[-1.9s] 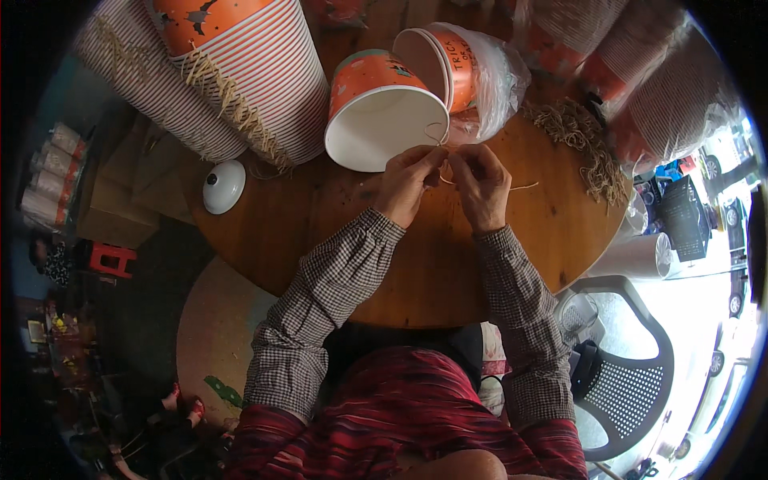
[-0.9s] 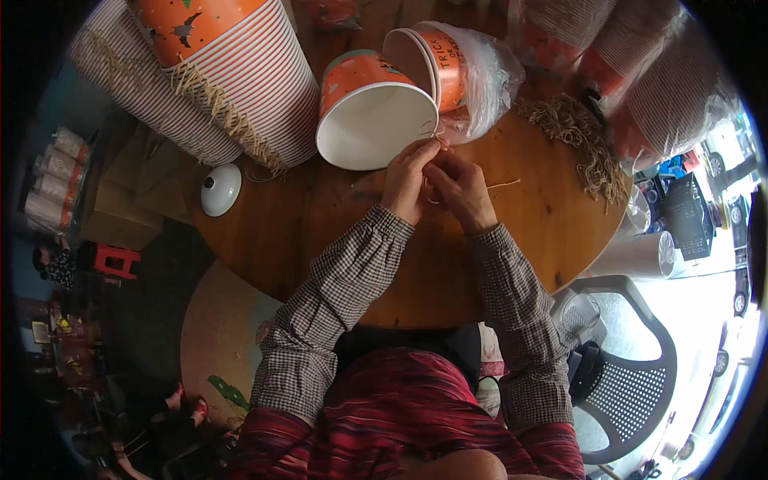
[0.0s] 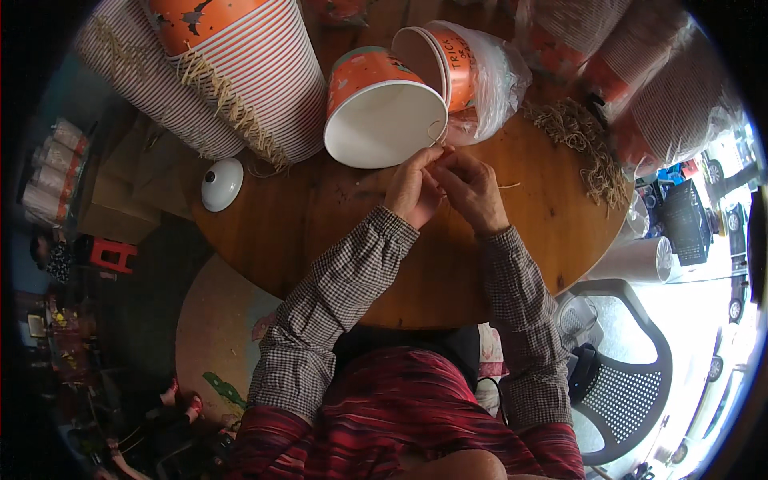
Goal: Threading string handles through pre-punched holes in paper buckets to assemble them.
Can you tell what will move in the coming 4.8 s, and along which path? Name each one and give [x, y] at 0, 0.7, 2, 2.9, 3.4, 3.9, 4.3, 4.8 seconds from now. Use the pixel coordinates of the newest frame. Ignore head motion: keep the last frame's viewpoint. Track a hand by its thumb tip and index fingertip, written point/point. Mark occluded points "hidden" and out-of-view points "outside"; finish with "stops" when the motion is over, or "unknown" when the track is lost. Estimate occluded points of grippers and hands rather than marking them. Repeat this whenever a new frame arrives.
orange paper bucket with white interior: [384, 108] [371, 111] [376, 108] [388, 85] [394, 94] [390, 97] [397, 90] [395, 99]
tan string handle: [437, 174] [433, 194] [444, 206] [434, 186] [429, 191] [424, 193] [421, 194] [471, 165]
left hand: [439, 145]/[448, 147] [432, 142]/[438, 142] [439, 148]/[445, 145] [427, 139]/[432, 137] [427, 143]/[437, 140] [417, 140]/[422, 143] [417, 133]/[427, 138] [446, 171]/[448, 191]
right hand: [440, 170]/[438, 169] [447, 220]/[442, 217] [447, 162]/[441, 165] [443, 177]/[436, 181] [436, 182]/[428, 179] [431, 195]/[427, 197] [427, 200]/[421, 196] [504, 147]/[498, 139]

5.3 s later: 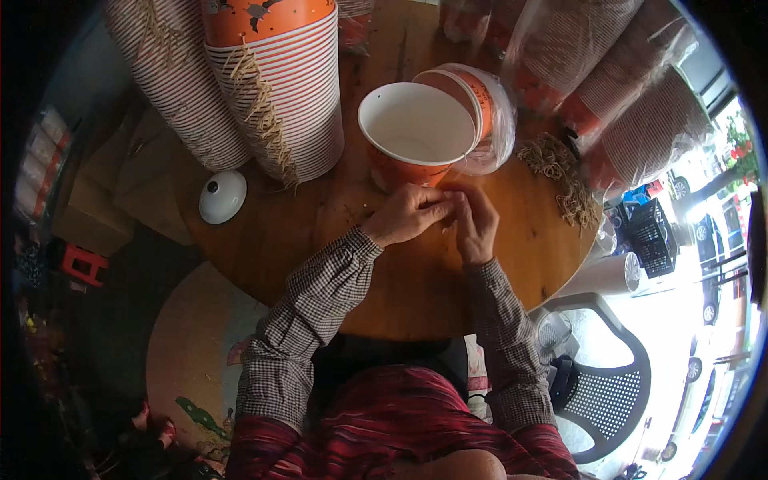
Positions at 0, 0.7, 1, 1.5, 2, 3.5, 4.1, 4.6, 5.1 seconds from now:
orange paper bucket with white interior: [414, 136] [414, 136] [414, 136] [414, 136] [414, 136] [414, 136] [414, 136] [401, 123] [412, 125]
tan string handle: [456, 202] [429, 196] [427, 180] [430, 184] [419, 183] [437, 182] [441, 178] [445, 177] [442, 171]
left hand: [453, 204]/[452, 214] [420, 201]/[417, 207] [406, 188]/[404, 191] [402, 189]/[399, 196] [389, 162]/[384, 198] [397, 192]/[395, 187] [392, 182]/[391, 177] [358, 141]/[366, 114] [479, 161]/[493, 129]
right hand: [465, 191]/[457, 186] [432, 178]/[429, 179] [413, 183]/[409, 187] [418, 198]/[414, 193] [419, 190]/[416, 192] [405, 203]/[401, 199] [409, 196]/[410, 195] [410, 198]/[411, 196] [426, 190]/[424, 172]

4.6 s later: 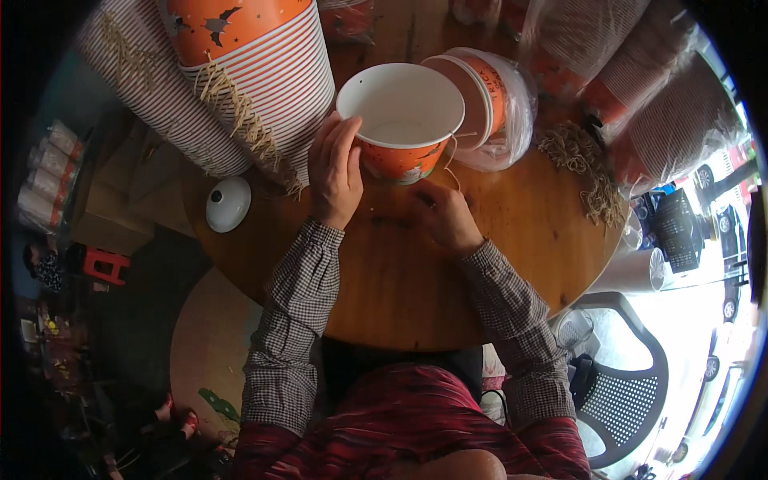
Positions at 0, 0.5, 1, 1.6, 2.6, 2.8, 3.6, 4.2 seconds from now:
orange paper bucket with white interior: [400, 121] [411, 122] [407, 124] [399, 120] [400, 116] [401, 115] [403, 121] [379, 130]
tan string handle: [454, 176] [449, 170] [445, 164] [444, 160] [435, 163] [435, 163] [426, 173] [410, 187]
left hand: [354, 144]/[358, 116] [488, 161]/[502, 124] [358, 145]/[373, 127] [399, 158]/[395, 153] unknown
right hand: [416, 200]/[417, 198] [434, 190]/[431, 171] [446, 166]/[448, 161] [455, 165]/[448, 164] [444, 167]/[442, 168] [440, 168]/[441, 168] [438, 183]/[442, 166] [423, 195]/[422, 180]

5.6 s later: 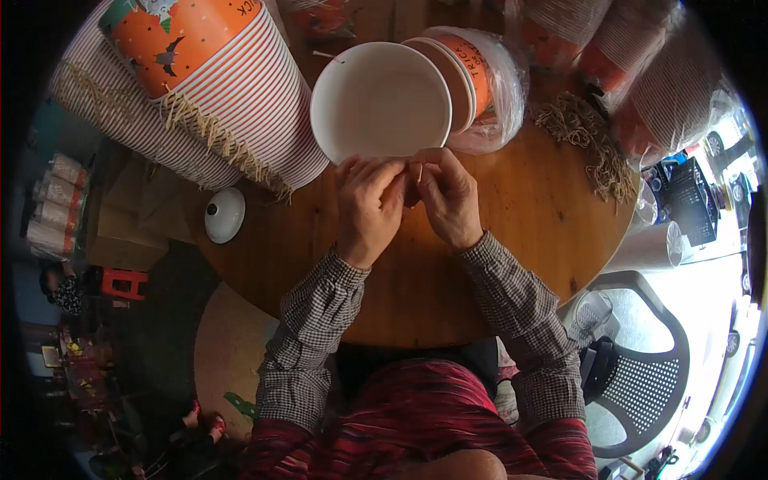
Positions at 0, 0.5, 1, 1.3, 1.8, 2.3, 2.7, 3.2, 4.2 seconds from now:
orange paper bucket with white interior: [380, 107] [377, 105] [372, 100] [395, 97] [419, 109] [447, 120] [442, 122] [418, 116] [418, 116]
tan string handle: [420, 172] [384, 152] [436, 121] [443, 134] [458, 135] [482, 137] [467, 127] [455, 139] [376, 100]
left hand: [404, 175]/[407, 157] [383, 159]/[377, 155] [429, 133]/[425, 125] [418, 136]/[416, 127] [406, 146]/[411, 138] [430, 166]/[430, 158] [413, 148]/[423, 157] [423, 151]/[425, 148] [364, 121]/[375, 122]
right hand: [418, 170]/[414, 163] [405, 175]/[416, 139] [438, 150]/[445, 130] [440, 155]/[438, 145] [442, 167]/[434, 153] [449, 161]/[451, 146] [448, 160]/[450, 150] [448, 151]/[450, 144] [395, 83]/[391, 78]

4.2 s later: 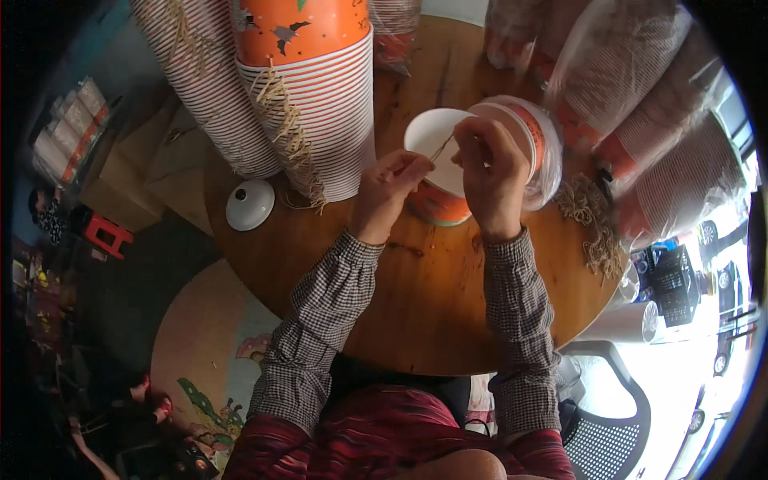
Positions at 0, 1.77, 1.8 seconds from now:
right hand: [465, 138]/[463, 133] [439, 162]/[442, 158] [439, 162]/[442, 157]

